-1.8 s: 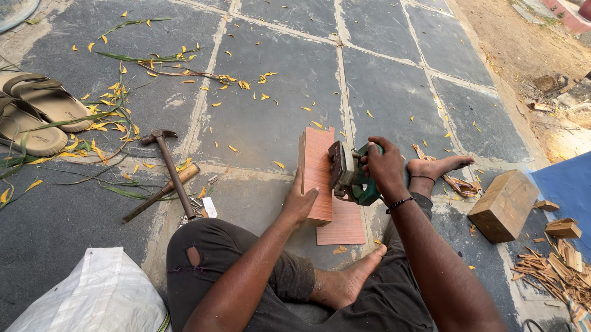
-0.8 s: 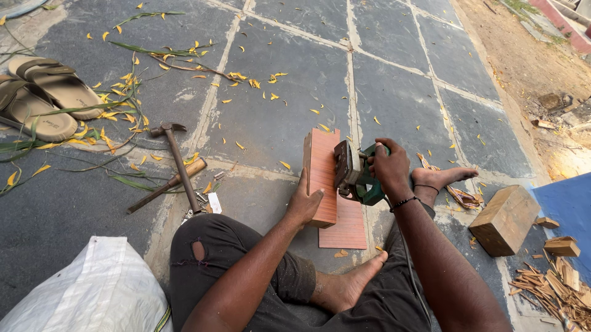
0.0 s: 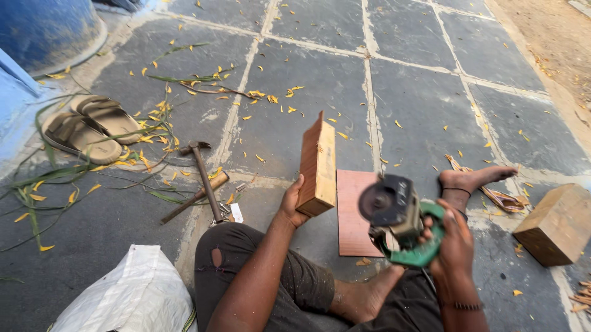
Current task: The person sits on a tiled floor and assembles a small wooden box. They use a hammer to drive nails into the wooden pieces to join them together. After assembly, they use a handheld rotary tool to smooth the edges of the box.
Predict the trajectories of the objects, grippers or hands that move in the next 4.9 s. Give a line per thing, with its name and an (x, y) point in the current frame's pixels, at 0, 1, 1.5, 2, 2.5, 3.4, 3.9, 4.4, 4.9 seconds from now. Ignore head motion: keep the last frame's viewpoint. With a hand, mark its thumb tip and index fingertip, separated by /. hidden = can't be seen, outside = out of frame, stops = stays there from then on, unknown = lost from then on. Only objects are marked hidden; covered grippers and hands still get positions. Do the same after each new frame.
wooden block with reddish laminate face: (318, 167) (333, 192) (339, 181) (339, 177) (344, 181) (347, 191) (350, 196) (346, 204) (333, 212)
green handheld power cutter: (401, 219) (429, 259) (404, 203) (379, 193) (381, 189) (388, 180) (393, 174) (440, 198) (460, 272)
left hand: (301, 174)/(321, 174) (312, 198)/(331, 202) (332, 196)/(318, 175) (336, 193)/(319, 172) (338, 195)/(324, 174) (342, 202)/(330, 180) (344, 206)/(332, 185) (328, 203)/(335, 203) (304, 204)/(333, 218)
right hand: (450, 212)/(438, 201) (476, 270)/(460, 256) (426, 185)/(426, 175) (400, 171)/(398, 162) (402, 167)/(400, 158) (411, 156)/(410, 152) (418, 150)/(416, 143) (488, 200)/(479, 191) (501, 297)/(493, 286)

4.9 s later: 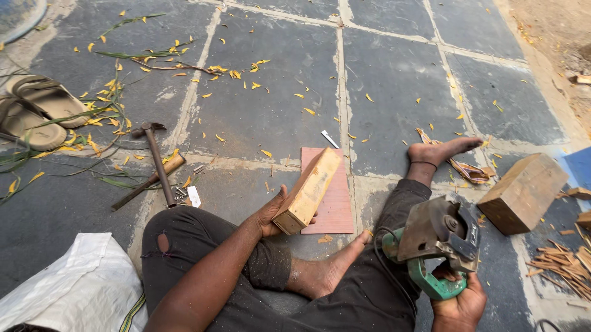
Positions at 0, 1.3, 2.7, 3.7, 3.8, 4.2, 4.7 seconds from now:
wooden block with reddish laminate face: (309, 191) (284, 172) (284, 172) (284, 172) (279, 169) (280, 178) (286, 176)
green handheld power cutter: (434, 244) (440, 261) (481, 250) (465, 244) stops
thin reddish laminate sheet: (332, 197) (337, 194) (361, 85) stops
left hand: (281, 183)/(312, 196) (339, 245)/(335, 207) (441, 256)/(445, 234) (297, 204)/(284, 171) (281, 202)/(256, 167) (252, 203)/(254, 170) (249, 192)/(263, 163)
right hand: (472, 267)/(464, 257) (443, 278)/(440, 272) (467, 279)/(455, 268) (487, 268)/(485, 269) (431, 236)/(432, 235) (310, 208)/(312, 196) (301, 221)/(305, 208)

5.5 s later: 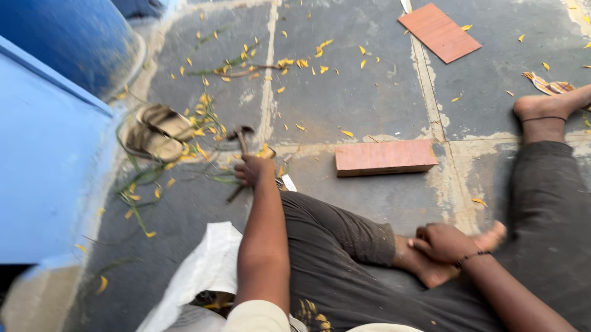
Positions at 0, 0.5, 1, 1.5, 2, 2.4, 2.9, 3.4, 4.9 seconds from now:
wooden block with reddish laminate face: (385, 157) (385, 157) (385, 157) (385, 157) (385, 157) (385, 157) (385, 157) (385, 157) (359, 129)
claw hammer: (246, 155) (254, 143) (388, 122) (503, 183) (462, 172) (444, 186) (443, 183) (408, 201) (411, 180)
left hand: (269, 160)/(245, 158) (276, 156)/(255, 152) (373, 172)/(377, 152) (276, 151)/(277, 150) (274, 162)/(275, 162) (281, 163)/(280, 160) (276, 165)/(277, 163) (282, 163)/(273, 155) (335, 147)/(337, 146)
right hand: (412, 240)/(421, 238) (389, 251)/(396, 242) (406, 184)/(406, 165) (500, 183)/(506, 176) (449, 187)/(446, 183) (432, 193)/(435, 192) (431, 190)/(435, 190) (402, 217)/(401, 215) (410, 210)/(405, 199)

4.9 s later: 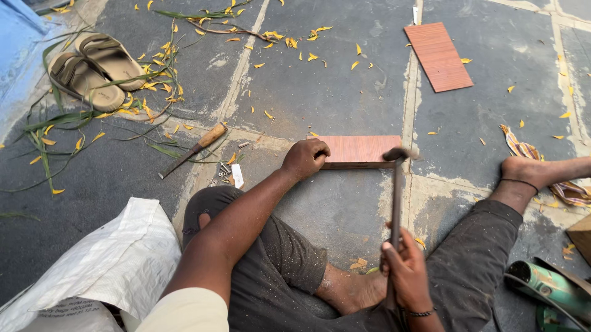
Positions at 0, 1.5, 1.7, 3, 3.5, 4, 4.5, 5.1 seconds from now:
claw hammer: (396, 221) (367, 200) (366, 200) (368, 202) (368, 203) (363, 195) (356, 199) (357, 195)
left hand: (323, 154)/(326, 154) (296, 133)/(298, 133) (284, 133)/(289, 131) (332, 155)/(335, 152) (330, 157)/(333, 155) (332, 158)/(331, 148) (330, 161)/(329, 148) (319, 147)/(316, 130)
right hand: (384, 245)/(382, 231) (367, 234)/(365, 242) (366, 234)/(365, 241) (372, 242)/(369, 236) (373, 242)/(370, 235) (368, 233)/(375, 218) (366, 235)/(372, 221) (365, 231)/(370, 216)

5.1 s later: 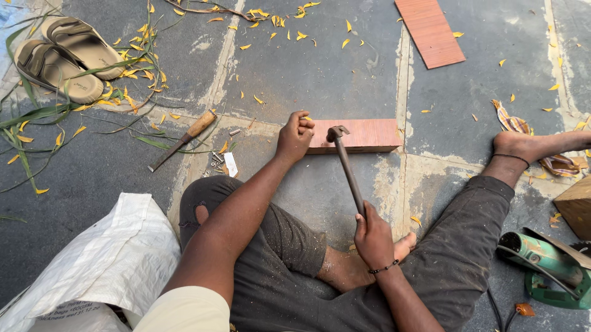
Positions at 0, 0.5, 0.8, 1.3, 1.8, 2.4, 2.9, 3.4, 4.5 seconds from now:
wooden block with reddish laminate face: (349, 136) (351, 136) (353, 136) (353, 141) (350, 140) (357, 138) (370, 141) (307, 141) (307, 141)
claw hammer: (350, 178) (354, 177) (351, 181) (348, 181) (346, 179) (362, 179) (363, 189) (358, 193) (416, 184)
left hand: (310, 130)/(306, 113) (309, 132)/(300, 125) (310, 133)/(306, 120) (310, 133)/(307, 124) (309, 134)/(305, 126) (312, 135)/(310, 126) (324, 136)/(318, 130) (284, 118)/(284, 113) (271, 134)/(269, 128)
right hand: (359, 213)/(363, 199) (361, 213)/(366, 200) (360, 215)/(365, 200) (358, 217)/(363, 204) (356, 215)/(359, 201) (367, 219)/(374, 204) (372, 223)/(376, 210) (373, 228)/(375, 216) (411, 207)/(407, 200)

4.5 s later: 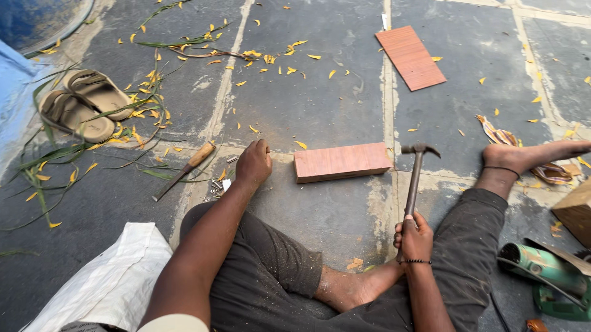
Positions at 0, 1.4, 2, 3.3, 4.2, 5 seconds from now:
claw hammer: (411, 194) (371, 210) stops
left hand: (267, 155)/(266, 149) (304, 161)/(303, 158) (300, 154)/(300, 153) (296, 161)/(298, 159) (264, 133)/(262, 131) (270, 138)/(268, 137)
right hand: (408, 217)/(405, 210) (372, 226)/(365, 221) (370, 228)/(367, 222) (366, 229)/(365, 225) stops

